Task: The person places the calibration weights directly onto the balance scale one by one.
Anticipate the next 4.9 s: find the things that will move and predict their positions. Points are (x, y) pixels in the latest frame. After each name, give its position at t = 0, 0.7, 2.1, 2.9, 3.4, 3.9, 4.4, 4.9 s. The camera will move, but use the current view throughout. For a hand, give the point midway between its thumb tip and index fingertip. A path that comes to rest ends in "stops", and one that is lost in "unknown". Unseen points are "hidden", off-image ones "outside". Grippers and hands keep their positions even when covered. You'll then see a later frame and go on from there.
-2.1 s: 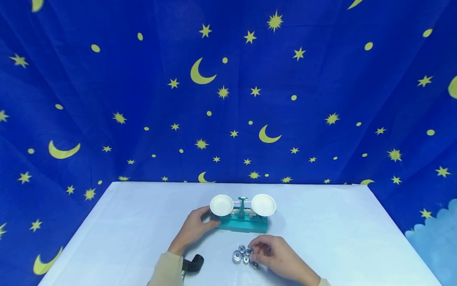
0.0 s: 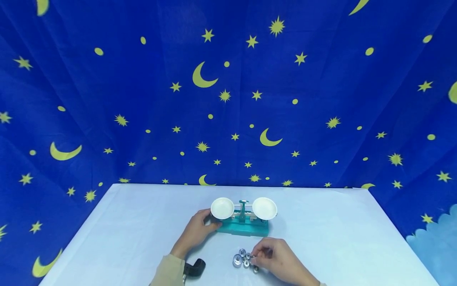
small silver calibration weight: (253, 259) (254, 256) (259, 240) (263, 221) (262, 214) (263, 207) (264, 203) (264, 203)
right hand: (249, 259) (251, 255) (256, 239) (260, 220) (260, 213) (262, 205) (261, 201) (262, 201)

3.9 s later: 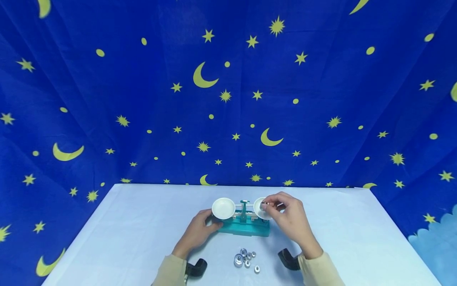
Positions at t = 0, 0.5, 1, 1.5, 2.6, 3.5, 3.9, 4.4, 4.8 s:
right hand: (262, 205) (262, 201) (263, 200) (262, 201) (263, 204) (262, 202) (261, 203) (256, 209) (252, 215)

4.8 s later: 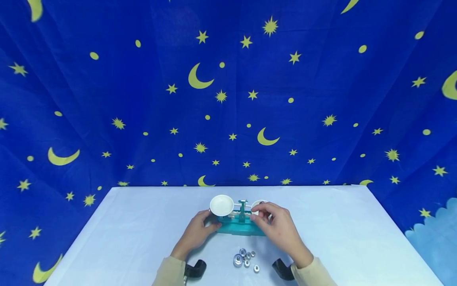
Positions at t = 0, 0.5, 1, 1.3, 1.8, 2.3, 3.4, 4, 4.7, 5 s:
right hand: (249, 215) (242, 225) (236, 235) (234, 240) (239, 242) (241, 247) (239, 253) (239, 252) (240, 249) (240, 248)

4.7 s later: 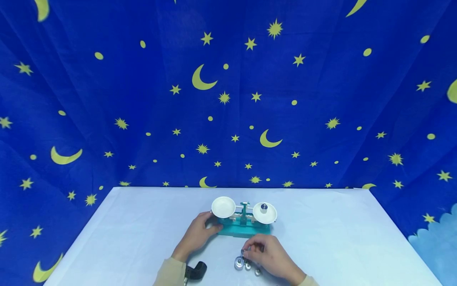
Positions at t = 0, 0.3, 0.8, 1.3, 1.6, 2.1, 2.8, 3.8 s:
medium silver calibration weight: (244, 253) (244, 253) (245, 252) (246, 250) (247, 249) (250, 245) (254, 241) (259, 234)
right hand: (241, 251) (242, 250) (242, 249) (243, 248) (244, 247) (246, 244) (250, 241) (256, 232)

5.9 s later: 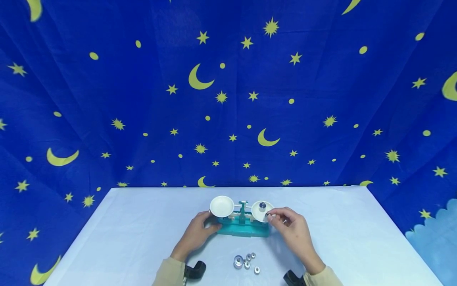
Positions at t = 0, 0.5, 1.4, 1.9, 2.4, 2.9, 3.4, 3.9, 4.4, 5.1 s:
right hand: (266, 216) (268, 213) (267, 210) (267, 210) (267, 209) (268, 208) (269, 207) (269, 210) (262, 218) (251, 235)

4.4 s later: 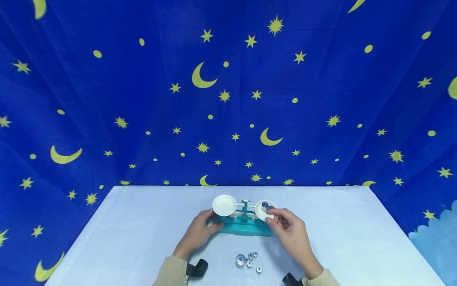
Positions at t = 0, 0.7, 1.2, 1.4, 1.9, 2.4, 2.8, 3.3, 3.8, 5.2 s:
right hand: (265, 217) (253, 234) (254, 240) (253, 242) (253, 244) (252, 251) stops

